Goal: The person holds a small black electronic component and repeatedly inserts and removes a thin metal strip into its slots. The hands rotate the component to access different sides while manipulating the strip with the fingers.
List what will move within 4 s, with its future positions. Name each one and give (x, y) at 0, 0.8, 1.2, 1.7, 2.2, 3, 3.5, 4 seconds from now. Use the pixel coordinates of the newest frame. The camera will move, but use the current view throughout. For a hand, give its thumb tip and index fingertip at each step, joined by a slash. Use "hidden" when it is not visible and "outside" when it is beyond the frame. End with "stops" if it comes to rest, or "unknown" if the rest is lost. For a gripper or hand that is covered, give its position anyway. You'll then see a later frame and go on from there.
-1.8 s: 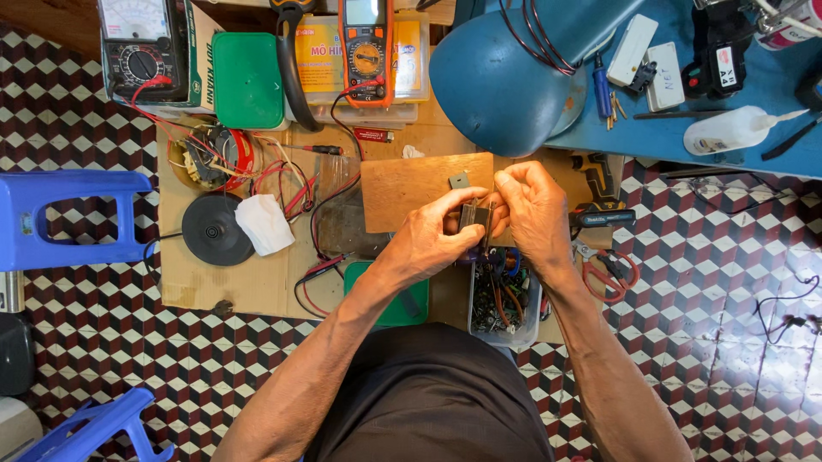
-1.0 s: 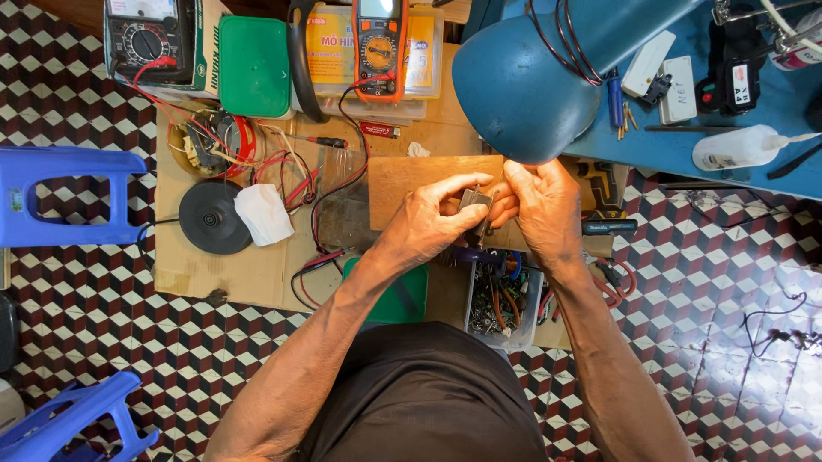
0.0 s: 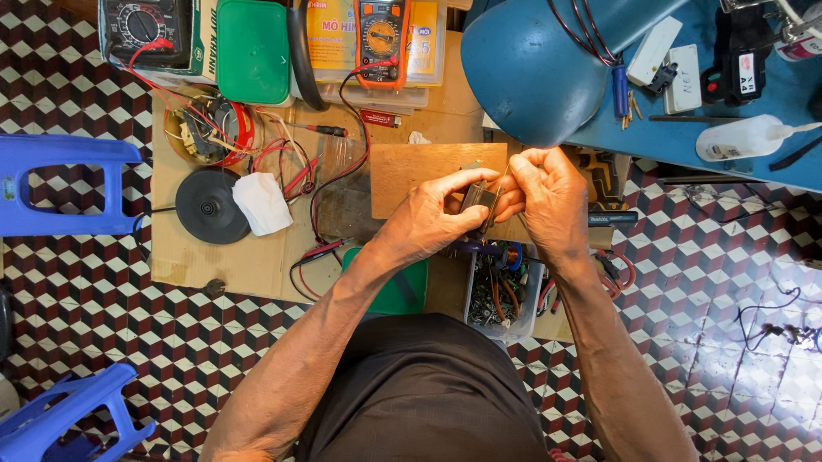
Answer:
thin metal strip: (498, 194) (498, 185) (493, 189) (490, 193) (490, 194) (496, 194) (496, 193) (492, 175)
left hand: (483, 213)/(493, 175) (480, 216)/(490, 186) (480, 206)/(490, 186) (477, 198)/(485, 187) (482, 204)/(488, 191) (484, 224)/(484, 188) (484, 222)/(483, 188) (475, 204)/(474, 174)
right hand: (519, 160)/(514, 164) (514, 161)/(510, 166) (509, 162)/(504, 169) (508, 163)/(501, 170) (505, 165)/(502, 168) (505, 175)/(499, 178) (506, 175)/(499, 178) (501, 159)/(492, 162)

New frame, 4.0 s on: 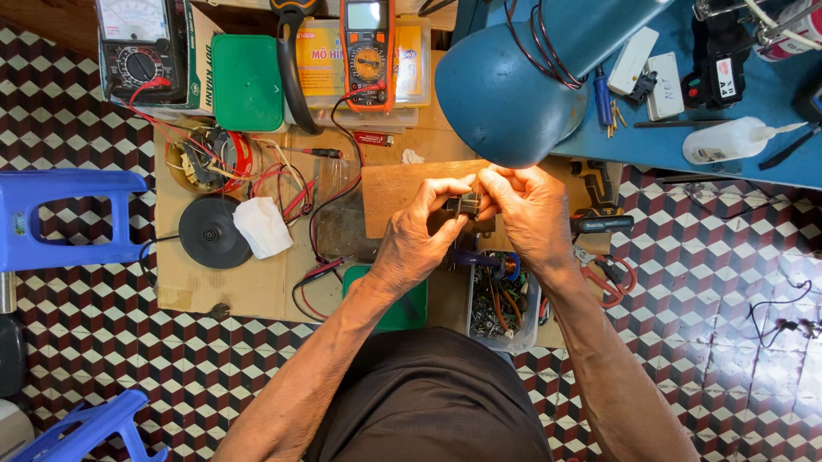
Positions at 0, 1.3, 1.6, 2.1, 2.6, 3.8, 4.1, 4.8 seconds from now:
left hand: (462, 218)/(459, 189) (472, 207)/(471, 184) (472, 209)/(472, 186) (474, 209)/(468, 187) (474, 209)/(469, 190) (471, 207)/(469, 188) stops

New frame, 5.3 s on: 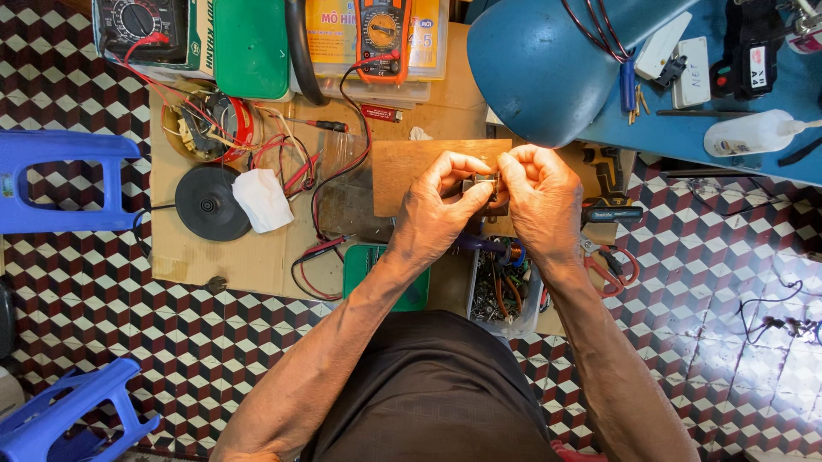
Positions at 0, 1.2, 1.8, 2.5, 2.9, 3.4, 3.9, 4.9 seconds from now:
thin metal strip: (497, 180) (499, 180) (502, 184) (503, 182) (502, 183) (505, 190) (501, 194) (499, 200)
left hand: (486, 186)/(483, 172) (489, 189)/(485, 173) (490, 195)/(480, 154) (488, 199)/(497, 164) (493, 208)/(498, 163) (490, 223)/(492, 155) (483, 215)/(490, 159) (486, 223)/(490, 164)
right hand: (504, 157)/(502, 159) (509, 158)/(508, 159) (515, 161)/(511, 161) (515, 163)/(512, 163) (511, 167)/(511, 164) (513, 172)/(512, 170) (507, 178)/(511, 175) (505, 183)/(508, 179)

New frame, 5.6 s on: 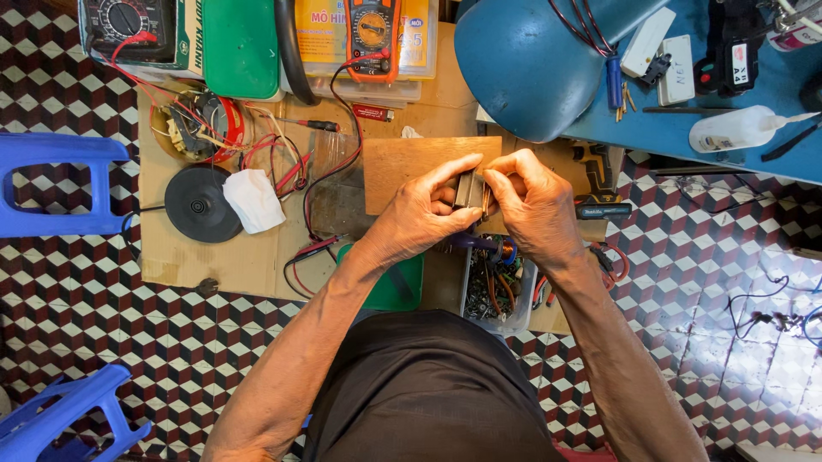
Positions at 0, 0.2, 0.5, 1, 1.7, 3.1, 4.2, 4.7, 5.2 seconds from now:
small black electronic component: (471, 193) (469, 197) (473, 199) (470, 199) (465, 211) (474, 218) (475, 222) stops
thin metal strip: (487, 195) (486, 195) (486, 203) (486, 203) (490, 206) (497, 205) (496, 196) (492, 211) (491, 212)
left hand: (475, 214)/(477, 157) (473, 221)/(477, 162) (463, 192)/(476, 170) (470, 213)/(475, 175) (467, 226)/(475, 190) (473, 239)/(486, 193) (470, 241)/(484, 202) (468, 241)/(484, 207) (466, 238)/(484, 211)
right hand: (489, 174)/(493, 174) (491, 179)/(492, 176) (496, 184)/(500, 181) (497, 200)/(506, 192) (504, 205)/(514, 197) (510, 188)/(519, 185) (508, 176)/(519, 175) (508, 176)/(505, 183) (501, 178)/(497, 188)

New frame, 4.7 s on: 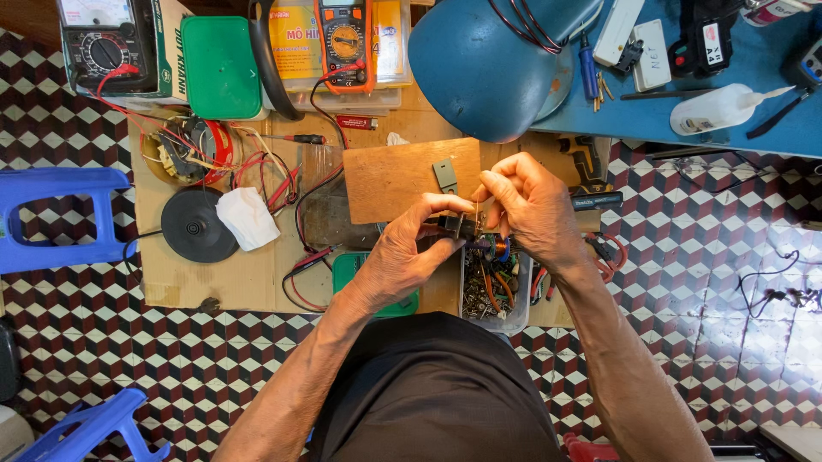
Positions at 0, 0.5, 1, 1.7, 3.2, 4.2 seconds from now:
left hand: (454, 244)/(467, 209) (452, 242)/(466, 214) (465, 225)/(465, 191) (464, 215)/(463, 195) (472, 223)/(468, 199) (477, 231)/(473, 207)
right hand: (490, 176)/(489, 183) (483, 179)/(481, 189) (489, 166)/(492, 174) (482, 164)/(484, 171) stops

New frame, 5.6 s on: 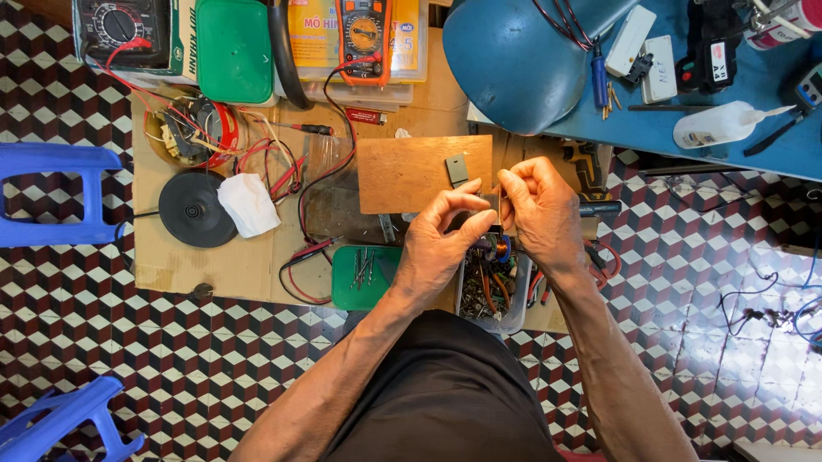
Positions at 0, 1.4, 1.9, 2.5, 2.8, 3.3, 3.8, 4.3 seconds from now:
thin metal strip: (500, 201) (511, 213) (505, 213) (507, 217) (507, 217) (506, 215) (505, 216) (503, 208)
left hand: (487, 220)/(485, 203) (478, 241)/(478, 188) (492, 240)/(495, 185) (498, 224)/(497, 190) (497, 216)/(496, 190) (498, 212)/(498, 189) (499, 216)/(498, 190) (487, 236)/(486, 194)

